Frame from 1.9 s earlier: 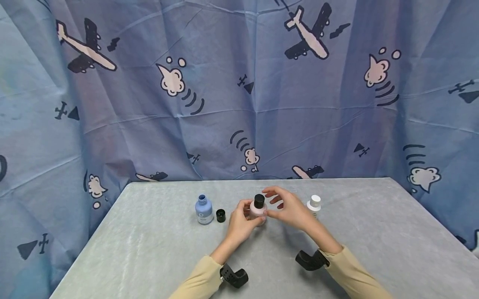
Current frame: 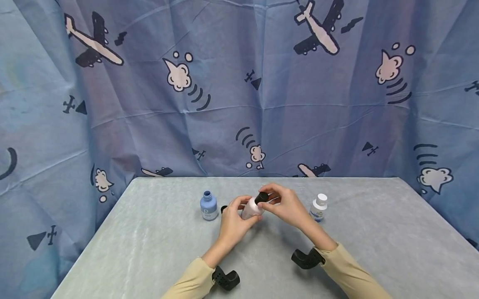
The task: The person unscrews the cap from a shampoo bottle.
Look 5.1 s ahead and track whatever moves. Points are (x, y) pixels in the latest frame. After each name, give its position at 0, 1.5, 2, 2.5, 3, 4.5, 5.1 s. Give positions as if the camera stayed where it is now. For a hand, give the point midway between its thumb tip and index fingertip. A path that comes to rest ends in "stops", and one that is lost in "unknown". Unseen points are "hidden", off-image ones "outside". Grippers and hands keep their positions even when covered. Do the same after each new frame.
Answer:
pink shampoo bottle: (251, 209) (255, 211) (256, 212) (258, 213) (258, 212) (262, 209) (260, 209)
black bottle cap: (262, 198) (267, 201) (267, 201) (267, 201) (268, 199) (270, 192) (268, 194)

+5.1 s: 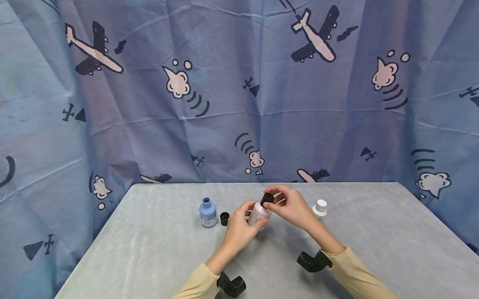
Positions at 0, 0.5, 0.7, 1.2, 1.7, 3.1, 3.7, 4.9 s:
right hand: (273, 198) (272, 199) (272, 199) (273, 201) (272, 198) (270, 203) (272, 203) (274, 208)

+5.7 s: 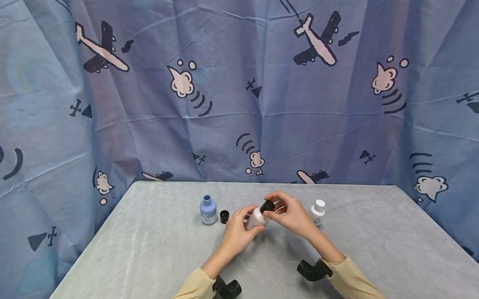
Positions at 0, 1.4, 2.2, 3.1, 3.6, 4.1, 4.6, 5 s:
black bottle cap: (267, 207) (265, 205) (269, 203) (273, 203) (274, 206) (272, 213) (269, 219) (269, 220)
left hand: (269, 216) (266, 214) (265, 213) (260, 211) (259, 212) stops
right hand: (272, 206) (273, 205) (277, 204) (282, 207) (280, 206) (278, 213) (276, 220) (276, 220)

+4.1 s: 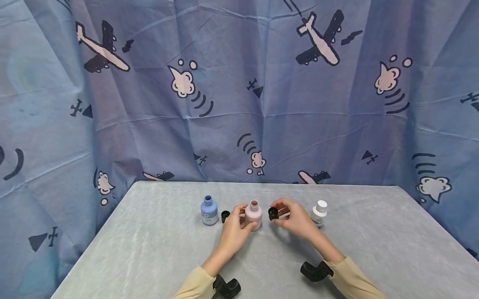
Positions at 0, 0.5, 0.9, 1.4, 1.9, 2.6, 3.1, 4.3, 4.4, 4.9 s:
left hand: (260, 213) (258, 213) (259, 215) (258, 214) (255, 216) (277, 227) (298, 229) (319, 213) (320, 213) (326, 214)
right hand: (279, 214) (277, 220) (278, 221) (280, 221) (289, 220) (322, 228) (340, 229) (332, 203) (331, 201) (327, 199)

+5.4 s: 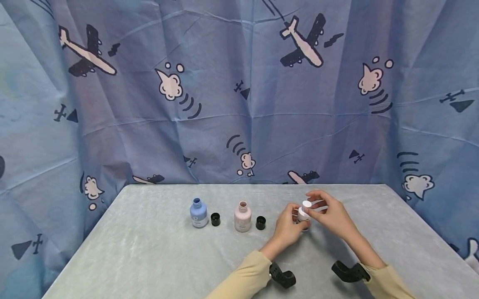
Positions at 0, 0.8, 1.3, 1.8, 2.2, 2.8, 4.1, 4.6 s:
right hand: (313, 200) (309, 203) (307, 204) (306, 204) (307, 206) (308, 206) stops

